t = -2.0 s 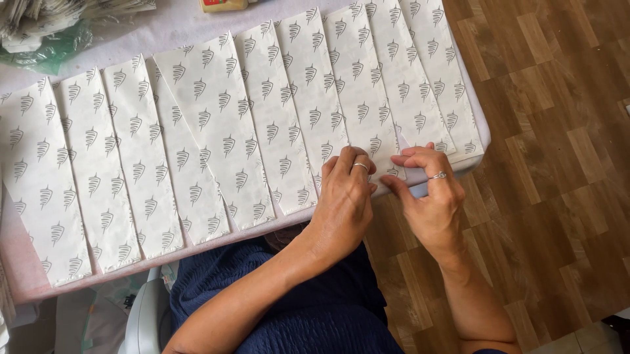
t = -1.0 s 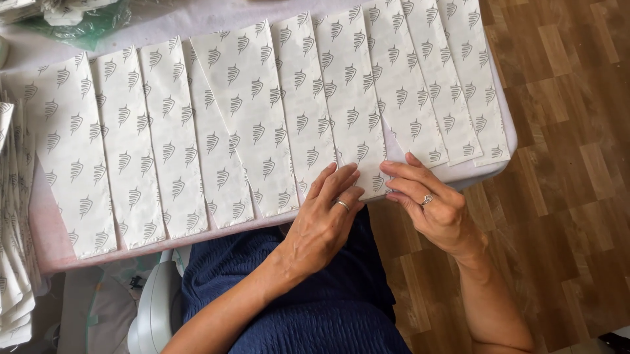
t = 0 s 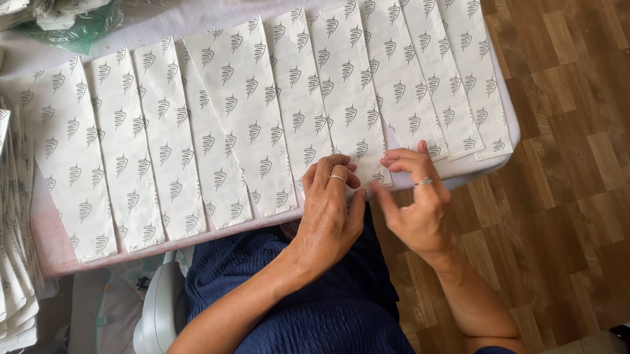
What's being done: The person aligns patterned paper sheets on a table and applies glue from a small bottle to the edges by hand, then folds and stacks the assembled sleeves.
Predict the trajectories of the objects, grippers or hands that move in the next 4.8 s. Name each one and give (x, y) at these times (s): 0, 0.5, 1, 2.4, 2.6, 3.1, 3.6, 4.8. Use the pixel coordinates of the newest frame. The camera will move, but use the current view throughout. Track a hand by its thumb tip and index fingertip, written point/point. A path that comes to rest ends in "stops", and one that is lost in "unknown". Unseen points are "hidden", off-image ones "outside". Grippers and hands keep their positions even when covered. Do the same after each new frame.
patterned paper sleeve: (299, 102) (299, 102) (299, 102) (311, 109) stops
patterned paper sleeve: (352, 94) (347, 95) (346, 95) (365, 88) stops
left hand: (359, 193)/(356, 191) (374, 188)/(358, 178) (355, 194)/(355, 178) (325, 208)/(323, 203) (326, 203)/(322, 204) (328, 202)/(320, 203) (340, 194)/(323, 188) (327, 196)/(321, 187)
right hand: (371, 178)/(389, 175) (377, 174)/(388, 176) (363, 180)/(385, 169) (348, 199)/(346, 195) (346, 194)/(348, 195) (334, 189)/(347, 184) (344, 183)/(346, 183) (347, 183)/(347, 181)

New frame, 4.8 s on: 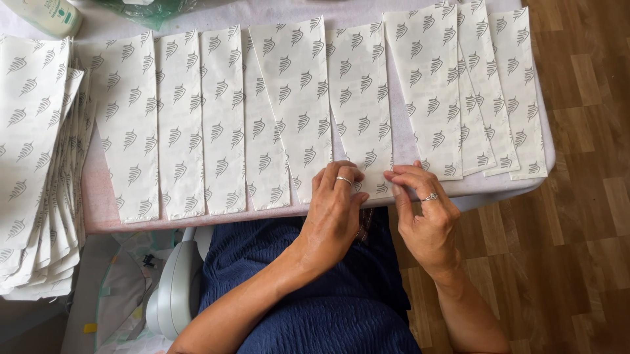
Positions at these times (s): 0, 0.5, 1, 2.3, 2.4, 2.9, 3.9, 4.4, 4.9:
patterned paper sleeve: (265, 135) (265, 135) (265, 135) (265, 135) (265, 135) (265, 135) (298, 109) (300, 116) (296, 117)
patterned paper sleeve: (298, 108) (300, 104) (335, 109) (330, 110) (329, 110) (329, 110) (373, 101) stops
patterned paper sleeve: (361, 110) (367, 100) (412, 149) stops
left hand: (363, 193)/(360, 184) (359, 205)/(341, 168) (348, 208)/(349, 184) (335, 200)/(335, 196) (332, 201)/(335, 194) (339, 196)/(336, 183) (353, 210)/(338, 172) (316, 209)/(314, 202) (312, 199)/(304, 206)
right hand: (391, 182)/(392, 180) (389, 185)/(381, 161) (362, 202)/(358, 188) (360, 188)/(364, 181) (364, 187)/(364, 182) (368, 183)/(365, 179) (362, 192)/(355, 178) (333, 207)/(331, 202) (332, 197)/(336, 204)

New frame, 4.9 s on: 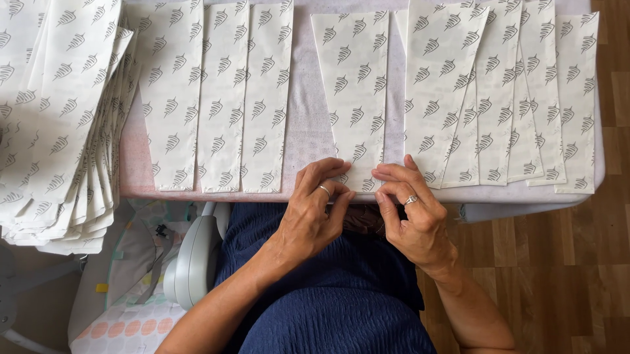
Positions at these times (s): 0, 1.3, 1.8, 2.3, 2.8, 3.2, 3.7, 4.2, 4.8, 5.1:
patterned paper sleeve: (267, 96) (267, 96) (271, 93) (339, 102) (334, 104) stops
patterned paper sleeve: (354, 101) (352, 103) (356, 105) (380, 116) stops
left hand: (353, 189)/(343, 195) (346, 186)/(343, 177) (319, 164)/(305, 134) (339, 203)/(330, 160) (329, 199)/(326, 196) (330, 191)/(323, 193) (327, 191)/(319, 190) (339, 186)/(325, 170) (314, 183)/(312, 161) (289, 168)/(252, 130)
right hand: (375, 188)/(378, 196) (367, 183)/(375, 176) (379, 187)/(370, 172) (368, 193)/(364, 180) (349, 200)/(351, 193) (352, 191)/(354, 197) (338, 186)/(348, 176) (350, 188)/(351, 180) (349, 186)/(347, 175) (351, 189)/(343, 173)

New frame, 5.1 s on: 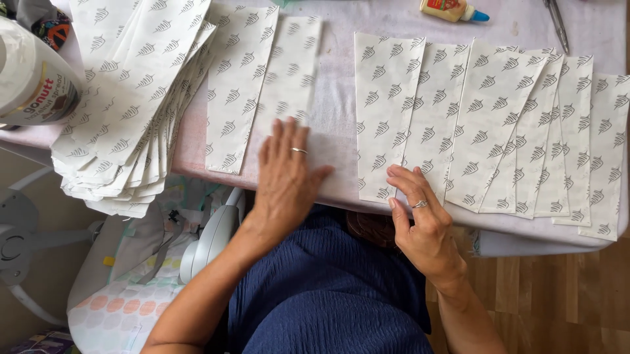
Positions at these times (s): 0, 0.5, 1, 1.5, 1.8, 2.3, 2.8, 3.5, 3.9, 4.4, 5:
patterned paper sleeve: (235, 88) (235, 88) (235, 88) (235, 88) (235, 88) (235, 88) (235, 88) (235, 86) (308, 98) (310, 102) (319, 106)
patterned paper sleeve: (289, 93) (349, 111) (349, 111) (346, 109) (348, 109) (349, 109) (348, 111) (348, 109) (364, 114) stops
patterned paper sleeve: (385, 116) (407, 115) stops
left hand: (331, 169)/(304, 129) (348, 208)/(340, 162) (324, 196)/(323, 194) (324, 186)/(318, 190) (329, 188)/(318, 193) (322, 189)/(321, 182) (332, 189)/(319, 174) (267, 147)/(266, 129) (341, 173)/(326, 143) (280, 192)/(280, 167) (290, 194)/(292, 192)
right hand: (390, 196)/(386, 179) (382, 199)/(376, 185) (348, 200)/(350, 196) (348, 192)/(353, 197) (347, 190)/(354, 199) (337, 188)/(351, 182) (350, 190)/(353, 185) (350, 190)/(346, 179) (361, 195)/(351, 177) (297, 197)/(297, 181) (313, 197)/(315, 194)

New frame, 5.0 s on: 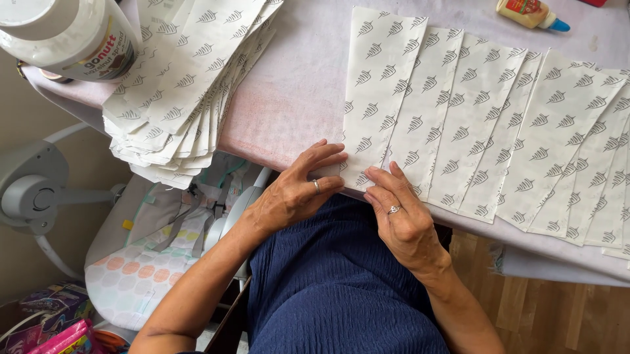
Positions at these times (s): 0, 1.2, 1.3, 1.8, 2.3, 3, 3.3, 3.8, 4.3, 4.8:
left hand: (340, 185)/(343, 184) (359, 176)/(342, 157) (349, 172)/(337, 159) (337, 166)/(338, 160) (418, 251)/(429, 245) (415, 227)/(405, 221) (413, 219)/(407, 213) (409, 216)/(407, 207) (410, 232)/(399, 227) (426, 224)/(435, 228)
right hand: (364, 192)/(367, 190) (367, 177)/(371, 173) (368, 177)/(371, 172) (372, 180)/(373, 172) (459, 249)/(462, 240) (419, 235)/(422, 231) (433, 241)/(438, 246) (419, 240)/(444, 223) (434, 239)/(443, 244) outside

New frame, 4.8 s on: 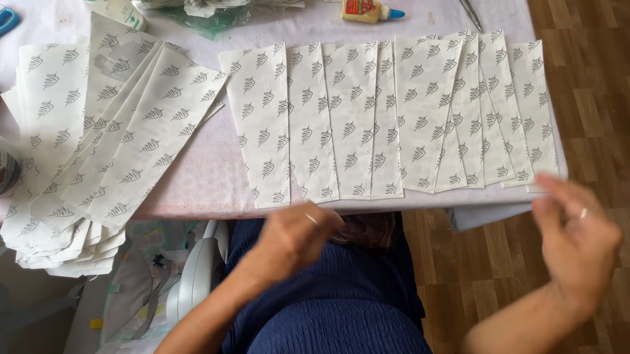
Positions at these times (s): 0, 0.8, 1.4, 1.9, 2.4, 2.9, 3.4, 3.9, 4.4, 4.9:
patterned paper sleeve: (260, 123) (302, 113) hidden hidden hidden hidden hidden hidden hidden hidden
patterned paper sleeve: (424, 111) (382, 120) hidden hidden hidden hidden hidden hidden hidden hidden
stack of patterned paper sleeves: hidden (352, 121) (343, 109) (327, 91) (312, 97) (329, 124) (331, 143) (343, 141) stops
left hand: (331, 221)/(338, 222) (334, 139)/(284, 113) (350, 130)/(309, 108) (321, 112)/(316, 95) (307, 108)/(301, 93) (263, 140)/(220, 109) (286, 157)/(265, 103) (299, 165)/(276, 110) (297, 153)/(274, 109) (296, 145)/(276, 102)
right hand: (541, 194)/(544, 178) (393, 139)/(435, 112) (355, 139)/(394, 79) (354, 138)/(345, 36) (343, 154)/(359, 85) (409, 143)/(400, 119) (415, 141)/(408, 129) (494, 138)/(468, 103) (449, 148)/(452, 137) (426, 162)/(448, 117)

